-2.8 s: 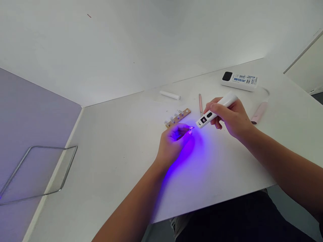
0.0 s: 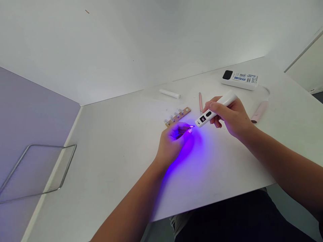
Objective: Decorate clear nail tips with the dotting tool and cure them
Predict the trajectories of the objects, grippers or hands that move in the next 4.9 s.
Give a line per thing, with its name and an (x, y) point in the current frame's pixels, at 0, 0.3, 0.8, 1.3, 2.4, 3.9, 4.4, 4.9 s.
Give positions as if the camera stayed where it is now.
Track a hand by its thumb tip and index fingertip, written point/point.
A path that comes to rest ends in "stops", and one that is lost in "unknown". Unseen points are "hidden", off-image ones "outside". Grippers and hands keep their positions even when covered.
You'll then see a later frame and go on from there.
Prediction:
white UV curing pen lamp: (216, 110) (215, 111) (214, 111) (215, 111) (214, 112) (211, 115) (208, 119) (206, 121)
clear nail tip on metal stand: (191, 127) (192, 128) (192, 129) (192, 129) (192, 129) (191, 132) (190, 135) (189, 137)
right hand: (205, 104)/(205, 115) (203, 105)/(205, 116) (202, 107)/(204, 117) (202, 106)/(204, 116) (202, 107)/(204, 117) (199, 112)/(202, 122) (196, 119)/(200, 125) (192, 123)/(197, 128)

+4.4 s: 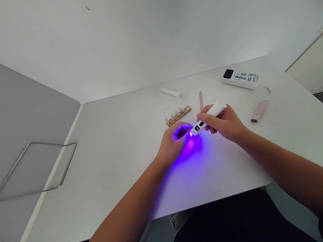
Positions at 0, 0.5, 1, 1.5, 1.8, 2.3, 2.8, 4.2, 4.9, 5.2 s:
white UV curing pen lamp: (208, 118) (206, 120) (212, 114) (214, 111) (215, 111) (221, 106) (235, 106) (230, 110) stops
clear nail tip on metal stand: (190, 134) (189, 136) (190, 131) (192, 127) (191, 128) (189, 126) (195, 124) (199, 122) stops
left hand: (194, 131)/(194, 130) (194, 132)/(194, 131) (193, 131)/(192, 130) (194, 131)/(192, 129) (193, 132)/(192, 129) (192, 130)/(191, 127) (197, 124)/(197, 122) stops
right hand: (196, 118)/(200, 124) (192, 122)/(198, 127) (199, 109)/(202, 120) (202, 107)/(204, 116) (203, 105)/(206, 116) (209, 102)/(208, 112) (225, 103)/(222, 111) (221, 111)/(218, 112) (224, 109)/(219, 111) (224, 108)/(219, 110)

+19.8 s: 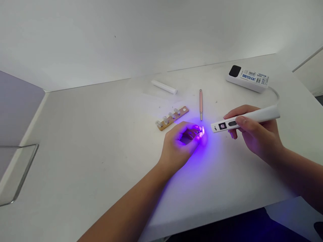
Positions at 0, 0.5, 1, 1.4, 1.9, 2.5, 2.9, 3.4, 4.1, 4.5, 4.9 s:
white UV curing pen lamp: (244, 120) (244, 120) (243, 120) (243, 114) (230, 111) (228, 107) stops
clear nail tip on metal stand: (201, 130) (201, 131) (201, 130) (200, 130) (201, 129) (200, 130) (201, 129) (209, 131) (216, 127) (210, 120) (216, 118)
left hand: (200, 135)/(200, 132) (199, 135)/(199, 132) (200, 134)/(200, 134) (200, 134)/(199, 133) (200, 133)/(199, 132) (200, 134)/(199, 133) (201, 133)/(199, 132) (207, 139)/(208, 133) (201, 141)/(198, 125) (165, 134)/(138, 91) (169, 129)/(154, 100)
right hand: (233, 118)/(226, 121) (233, 118)/(227, 121) (235, 116)/(226, 120) (228, 114)/(225, 110) (226, 113)/(221, 106) (228, 108)/(231, 112) (227, 111)/(229, 112) (214, 132)/(211, 125) (212, 131)/(210, 131) (206, 124)/(207, 124) (215, 121)/(214, 122)

